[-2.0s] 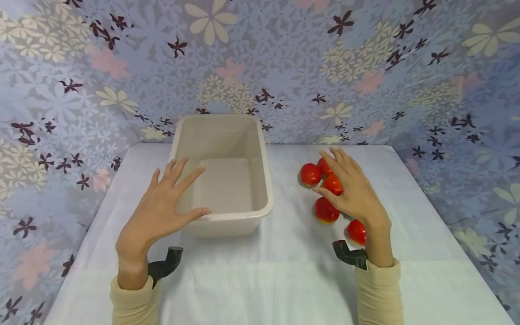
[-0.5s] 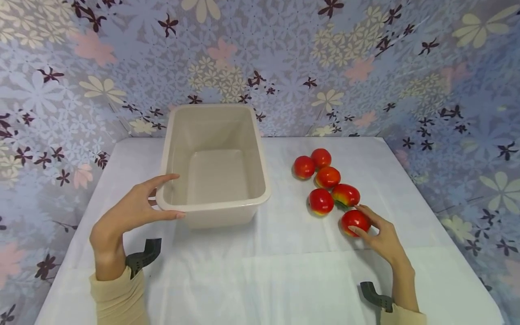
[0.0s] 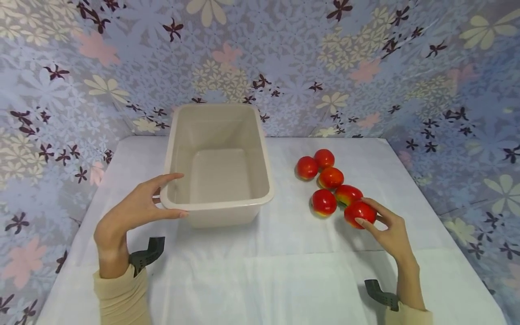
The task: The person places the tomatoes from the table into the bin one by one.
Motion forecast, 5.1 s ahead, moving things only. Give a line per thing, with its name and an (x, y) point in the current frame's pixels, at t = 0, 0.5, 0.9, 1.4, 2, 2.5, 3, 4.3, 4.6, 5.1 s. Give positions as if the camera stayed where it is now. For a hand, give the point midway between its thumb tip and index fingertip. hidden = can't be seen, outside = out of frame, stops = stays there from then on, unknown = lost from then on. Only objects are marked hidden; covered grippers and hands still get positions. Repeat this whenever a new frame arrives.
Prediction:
red and yellow tomato: (360, 214) (333, 168) (305, 155) (280, 149) (259, 156) (250, 164) (248, 165) (235, 163) stops
right hand: (365, 209) (345, 161) (314, 146) (293, 144) (272, 153) (259, 164) (256, 165) (325, 174) (323, 182) (322, 188)

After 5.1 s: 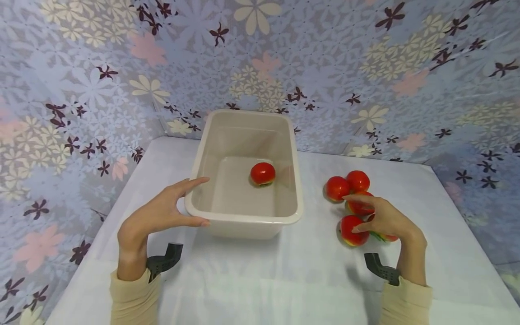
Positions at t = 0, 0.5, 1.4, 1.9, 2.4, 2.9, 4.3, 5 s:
red and yellow tomato: (353, 231) (353, 231) (354, 228) (351, 218) (345, 204) (341, 197) (326, 176) (299, 178)
right hand: (352, 214) (349, 220) (350, 223) (350, 210) (347, 197) (343, 192) (334, 173) (310, 176)

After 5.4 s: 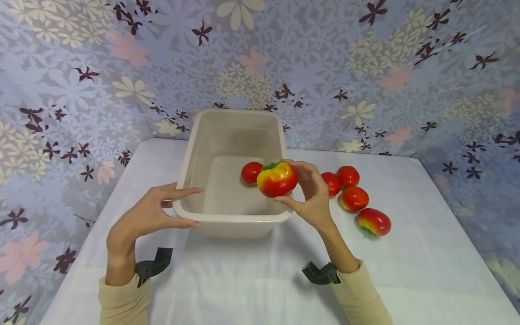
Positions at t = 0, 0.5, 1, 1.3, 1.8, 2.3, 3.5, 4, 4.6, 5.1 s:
red and yellow tomato: (277, 180) (273, 179) (273, 183) (246, 210) stops
red and yellow tomato: (374, 222) (374, 222) (374, 222) (374, 222) (374, 222) (374, 222) (374, 222) (380, 224) (381, 217) (373, 204)
right hand: (290, 179) (285, 181) (284, 183) (289, 182) (331, 173) (372, 171) (390, 204) (382, 217) (382, 213) (375, 199)

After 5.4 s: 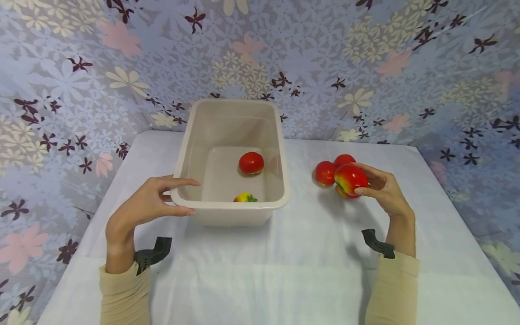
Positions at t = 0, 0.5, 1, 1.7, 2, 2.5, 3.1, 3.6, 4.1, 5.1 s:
red and yellow tomato: (351, 180) (340, 168) (329, 157) (313, 152) (307, 152) (294, 153) (284, 160) (280, 164) (279, 165) (244, 179)
right hand: (358, 176) (347, 164) (339, 153) (323, 150) (319, 151) (306, 153) (294, 160) (290, 162) (290, 164) (333, 146)

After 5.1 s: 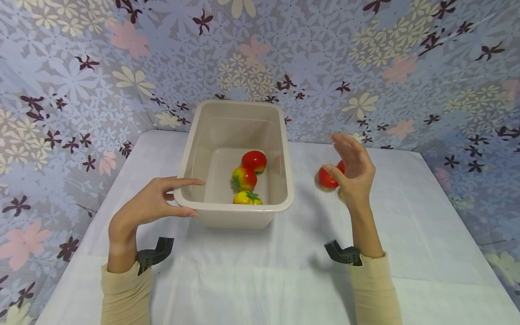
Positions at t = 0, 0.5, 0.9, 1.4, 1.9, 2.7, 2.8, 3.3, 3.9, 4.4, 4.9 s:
red and yellow tomato: (327, 179) (327, 179) (327, 179) (327, 179) (327, 179) (329, 174) (327, 174) (322, 172) (323, 163) (322, 159) (319, 154)
right hand: (337, 150) (345, 148) (338, 154) (335, 160) (332, 165) (331, 171) (330, 171) (325, 169) (329, 160) (329, 156) (328, 152)

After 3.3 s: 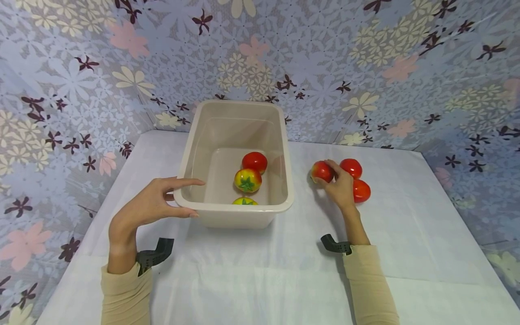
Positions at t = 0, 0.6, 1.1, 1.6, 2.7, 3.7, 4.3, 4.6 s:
red and yellow tomato: (322, 172) (322, 164) (321, 160) (319, 155) (302, 155) (278, 168) (276, 170) (273, 172)
right hand: (325, 169) (329, 160) (329, 156) (328, 152) (315, 153) (292, 170) (288, 172) (287, 173)

